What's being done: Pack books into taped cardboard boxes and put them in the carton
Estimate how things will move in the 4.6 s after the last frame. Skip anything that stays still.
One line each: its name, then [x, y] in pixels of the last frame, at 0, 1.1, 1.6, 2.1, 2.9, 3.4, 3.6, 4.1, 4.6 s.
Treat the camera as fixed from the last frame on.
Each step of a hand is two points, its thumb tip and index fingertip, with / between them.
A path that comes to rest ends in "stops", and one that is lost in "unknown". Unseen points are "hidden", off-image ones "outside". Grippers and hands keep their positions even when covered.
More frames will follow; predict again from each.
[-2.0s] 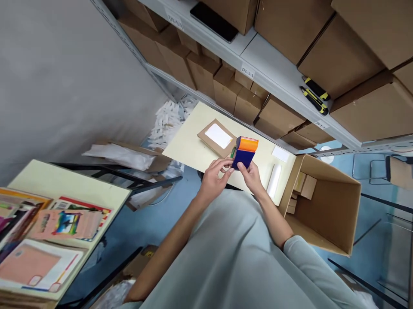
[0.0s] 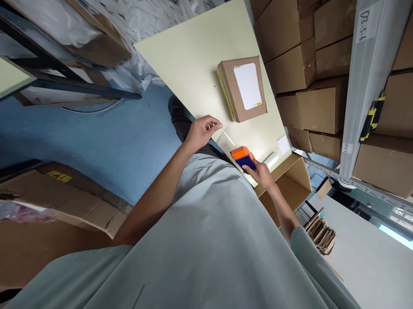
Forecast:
orange and blue tape dispenser: [243, 159] [245, 152] [242, 152] [241, 154] [233, 148] [230, 148] [231, 147] [253, 158] [243, 138]
small cardboard box with white label: [243, 88] [243, 88] [243, 88] [245, 87] [247, 91] [243, 88] [243, 87] [244, 90] [239, 108]
left hand: [223, 126]/[220, 127] [228, 107]/[226, 107] [235, 107]/[228, 96] [250, 119]/[244, 105] [243, 101]/[242, 100] [256, 112]/[241, 85] [249, 115]/[242, 83] [239, 118]/[244, 83] [223, 131]/[236, 90]
right hand: [241, 165]/[246, 167] [241, 157]/[246, 159] [237, 156]/[243, 156] [235, 158]/[240, 159] [228, 152]/[234, 150] [225, 153]/[229, 151] [226, 153]/[230, 150] [248, 162]/[251, 161] [241, 145]/[243, 141]

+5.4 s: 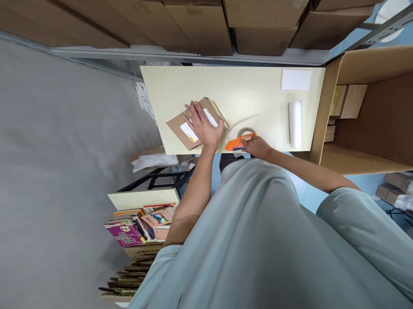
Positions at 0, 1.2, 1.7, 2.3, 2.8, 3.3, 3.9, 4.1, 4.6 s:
orange and blue tape dispenser: [241, 142] [233, 138] [231, 110] [226, 106] [198, 43] hidden hidden hidden hidden
small cardboard box with white label: [196, 124] [180, 121] stops
left hand: [222, 119]/[199, 99] [211, 125]/[205, 120] [211, 127]/[206, 120] [210, 122]/[206, 119] [192, 96]/[187, 80] unknown
right hand: [245, 149]/[245, 140] [238, 144]/[239, 136] [231, 117]/[236, 112] [226, 118]/[228, 117] [198, 53]/[220, 51] unknown

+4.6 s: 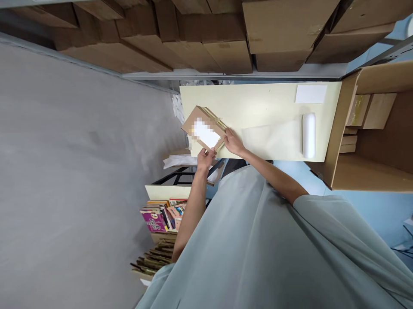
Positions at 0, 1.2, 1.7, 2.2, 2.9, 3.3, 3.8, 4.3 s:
small cardboard box with white label: [206, 130] [207, 122] [215, 123] [213, 123] [237, 118] [242, 121] [236, 117] [234, 114]
left hand: [214, 147]/[212, 148] [185, 102]/[187, 100] unknown
right hand: [224, 135]/[224, 129] [220, 124]/[219, 124] [222, 120]/[234, 117] [218, 136]/[229, 118] [251, 125]/[253, 123] [254, 136]/[254, 129] [288, 108]/[289, 104] [317, 101]/[316, 98]

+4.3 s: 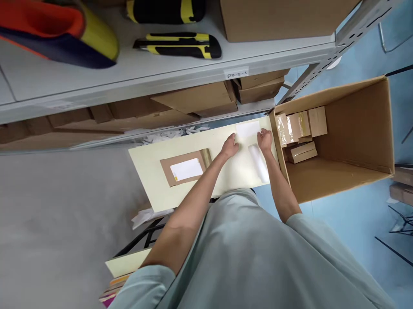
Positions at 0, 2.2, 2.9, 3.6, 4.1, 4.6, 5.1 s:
white label sheet with yellow logo: [248, 131] [229, 135] [184, 207] [98, 255] [64, 275] [79, 270] [98, 266]
left hand: [240, 145]/[237, 131] [218, 134]/[218, 139] [172, 195]/[181, 187] [79, 236]/[88, 229] [31, 276]/[54, 261] [43, 279]/[69, 262] [72, 265]/[85, 258]
right hand: [259, 132]/[259, 129] [244, 135]/[239, 125] [188, 203]/[205, 199] [90, 265]/[131, 245] [63, 281]/[119, 249] [84, 272]/[135, 240] [99, 272]/[147, 239]

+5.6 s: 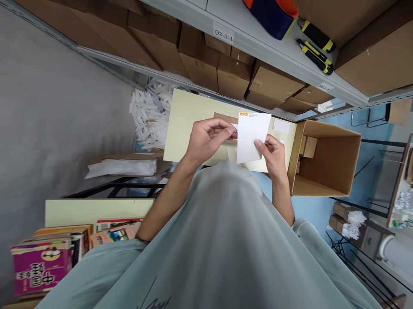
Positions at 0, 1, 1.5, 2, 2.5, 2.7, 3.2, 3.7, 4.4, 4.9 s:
white label sheet with yellow logo: [252, 137] [251, 129] [259, 125] [262, 127] [261, 130] [261, 132] [261, 134] [262, 132] stops
left hand: [239, 129]/[233, 133] [226, 120]/[221, 122] [239, 145]/[237, 131] [237, 146]/[235, 133] [235, 149]/[234, 136] [234, 142]/[234, 138] [239, 147]/[231, 144] [235, 146]/[233, 137] [236, 137]/[235, 135] [235, 135]/[234, 133]
right hand: [255, 140]/[255, 145] [253, 131]/[251, 137] [261, 128]/[257, 135] [263, 131]/[257, 135] [264, 136]/[259, 139] [263, 138]/[259, 140] [264, 139]/[259, 142] [265, 138]/[260, 141] stops

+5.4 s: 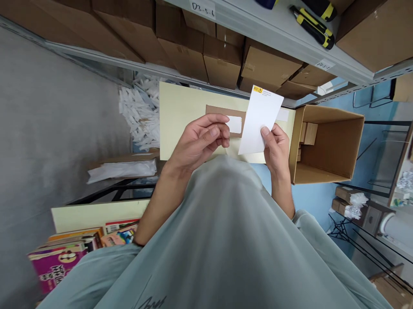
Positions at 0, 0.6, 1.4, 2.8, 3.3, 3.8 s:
left hand: [221, 129]/[225, 123] [220, 131]/[217, 142] [226, 129]/[222, 139] [229, 120]/[231, 129] [240, 147]/[236, 143] [247, 154]/[237, 154]

